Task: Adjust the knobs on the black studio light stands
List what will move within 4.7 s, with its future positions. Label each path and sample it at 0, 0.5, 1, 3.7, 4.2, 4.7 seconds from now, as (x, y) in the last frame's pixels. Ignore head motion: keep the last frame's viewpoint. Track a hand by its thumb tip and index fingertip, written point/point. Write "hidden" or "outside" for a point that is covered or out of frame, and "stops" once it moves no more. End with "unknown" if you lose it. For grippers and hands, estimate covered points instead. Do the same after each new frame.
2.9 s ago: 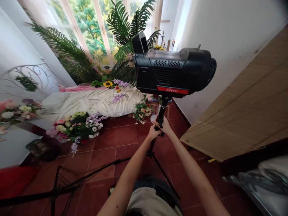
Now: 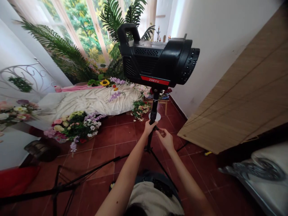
black dome lamp on stand: (27, 197) (27, 197) (27, 197) outside outside outside
left hand: (157, 122)/(155, 124) (158, 122)/(156, 123) (157, 123)/(156, 122) outside unknown
right hand: (158, 132)/(159, 129) (156, 129)/(160, 131) (157, 128)/(158, 132) outside outside outside

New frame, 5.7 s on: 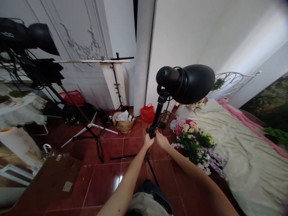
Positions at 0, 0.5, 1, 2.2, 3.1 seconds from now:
black dome lamp on stand: (157, 116) (157, 115) (160, 108) (166, 82) (166, 80)
right hand: (158, 140)/(156, 133) (150, 131)/(149, 125) (152, 125)/(151, 123) (159, 133)/(156, 131) (159, 133)/(158, 133)

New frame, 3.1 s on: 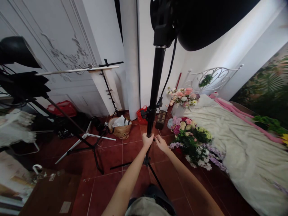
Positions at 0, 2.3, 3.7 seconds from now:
left hand: (153, 134)/(151, 138) outside unknown
right hand: (155, 138)/(154, 138) outside unknown

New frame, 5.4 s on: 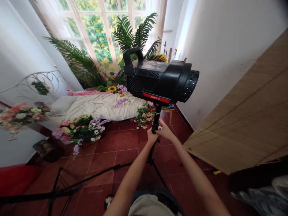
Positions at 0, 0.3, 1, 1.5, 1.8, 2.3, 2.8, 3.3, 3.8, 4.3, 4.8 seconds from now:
black ZHEYU studio light on stand: (157, 118) (156, 117) (160, 96) (160, 94) (160, 93) (159, 92) (160, 91) (161, 90) (161, 90) stops
right hand: (153, 130)/(154, 121) (150, 127)/(152, 125) (152, 114)/(154, 108) (157, 108)/(157, 101) (162, 137)/(165, 141) (160, 141)/(159, 145) (159, 141)/(159, 145) (159, 142)/(163, 146) (159, 141)/(158, 144) (158, 141)/(159, 144) (159, 141)/(158, 152)

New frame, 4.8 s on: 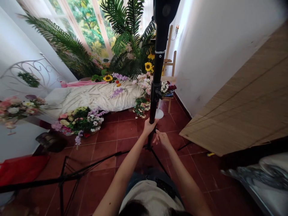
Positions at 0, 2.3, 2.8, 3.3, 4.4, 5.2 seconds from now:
black dome lamp on stand: (29, 184) outside outside outside outside outside
left hand: (158, 120)/(157, 122) outside outside outside outside outside
right hand: (156, 131)/(155, 141) outside unknown

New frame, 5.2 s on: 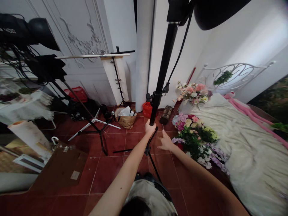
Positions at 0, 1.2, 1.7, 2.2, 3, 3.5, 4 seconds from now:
black dome lamp on stand: (162, 73) (163, 82) (158, 104) (156, 107) stops
left hand: (155, 124)/(155, 121) (154, 131)/(154, 128) (153, 132)/(152, 130) unknown
right hand: (158, 146)/(158, 133) (148, 106)/(151, 105) (150, 122)/(149, 120) (149, 128)/(152, 121) (157, 126)/(156, 124) (156, 122)/(155, 125) (157, 124)/(157, 126)

